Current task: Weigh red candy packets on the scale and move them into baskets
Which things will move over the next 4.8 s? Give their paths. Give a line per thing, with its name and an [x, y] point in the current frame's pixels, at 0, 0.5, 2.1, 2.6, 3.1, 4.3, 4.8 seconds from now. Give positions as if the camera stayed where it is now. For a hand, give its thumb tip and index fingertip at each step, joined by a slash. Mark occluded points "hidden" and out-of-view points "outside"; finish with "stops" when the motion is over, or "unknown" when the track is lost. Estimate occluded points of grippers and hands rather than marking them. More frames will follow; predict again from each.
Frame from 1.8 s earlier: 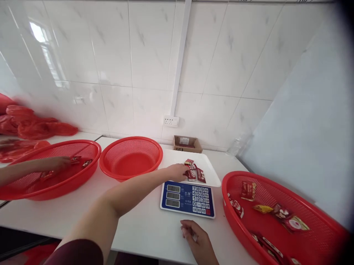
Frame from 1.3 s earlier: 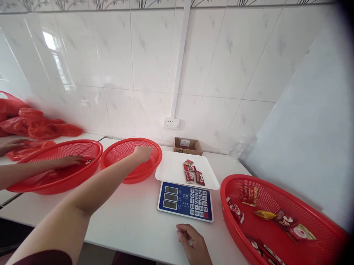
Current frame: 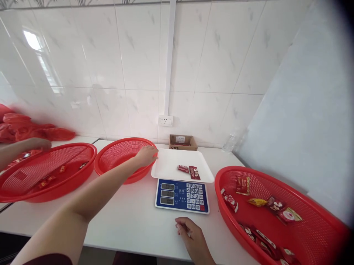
yellow candy packet: [257, 202] [257, 202] [257, 202] [257, 202] hidden [237, 180] [195, 160]
orange-red snack packet: [242, 185] [242, 185] [242, 185] [242, 185] [242, 185] [238, 187] [184, 162]
small red candy packet: [155, 155] [134, 164] stops
bunch of dark red candy packets: [190, 172] [194, 171] [117, 163] stops
left hand: [159, 157]/[160, 153] [198, 177]/[197, 169] [187, 223]/[190, 224] [187, 223]/[190, 225] [188, 225]/[190, 227] [183, 227]/[190, 228] [183, 223]/[189, 226]
right hand: [178, 223]/[174, 222] [178, 222]/[174, 222] [252, 223]/[253, 227] unknown

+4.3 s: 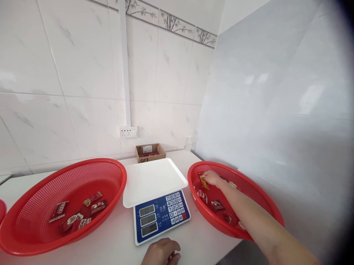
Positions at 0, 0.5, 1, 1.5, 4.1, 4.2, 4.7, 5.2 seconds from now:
yellow candy packet: [203, 177] [170, 171] [166, 178] stops
orange-red snack packet: [205, 183] [159, 177] [151, 179] stops
red and white candy packet: [201, 195] [201, 195] hidden hidden hidden [201, 171] [158, 181] [160, 184]
dark red candy packet with white label: hidden hidden hidden hidden hidden [207, 172] [160, 174] [158, 167]
slim red candy packet: hidden [178, 171] [171, 169] [166, 167] [159, 177] stops
right hand: [202, 178]/[203, 181] [171, 164]/[171, 167] [167, 169]/[166, 162] [164, 171]/[163, 159] unknown

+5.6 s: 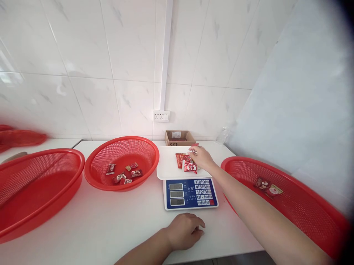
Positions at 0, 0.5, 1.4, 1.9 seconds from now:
dark red candy packet with white label: [193, 150] [217, 199] [214, 216] [216, 220]
left hand: [201, 232]/[206, 229] [203, 235]/[206, 229] [202, 228]/[207, 227] [201, 194]/[203, 191]
right hand: [190, 151]/[189, 150] [217, 205]/[210, 197] [213, 218]/[207, 208] [215, 220]/[208, 211]

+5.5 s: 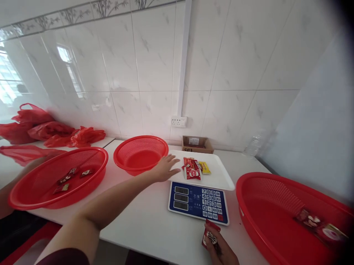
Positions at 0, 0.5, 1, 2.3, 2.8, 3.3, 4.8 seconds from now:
large red plastic basket: [296, 221] [296, 221] [296, 221] [296, 221] [296, 221] [296, 221] [306, 231]
yellow candy packet: [205, 168] [205, 168] [205, 168] [202, 162] [163, 141] [150, 153] [150, 153]
red and white candy packet: [192, 173] [200, 171] hidden [149, 163] [149, 163] hidden hidden
dark red candy packet with white label: hidden [211, 235] [209, 234] hidden hidden [211, 233] [189, 172]
left hand: [179, 170]/[179, 161] [205, 177]/[200, 169] [165, 150]/[161, 148] [205, 167]/[200, 159] [168, 144]/[162, 139] [169, 183]/[171, 181] [189, 222]/[191, 225]

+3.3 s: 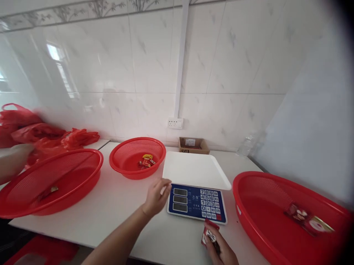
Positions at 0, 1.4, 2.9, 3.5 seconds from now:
large red plastic basket: [292, 219] [300, 229] [219, 132] hidden
dark red candy packet with white label: [210, 234] [187, 174] stops
left hand: [168, 185]/[170, 183] [189, 225]/[191, 228] [186, 222]/[189, 227] [188, 227]/[191, 229]
right hand: [204, 235]/[202, 225] outside [245, 155]/[263, 172] unknown

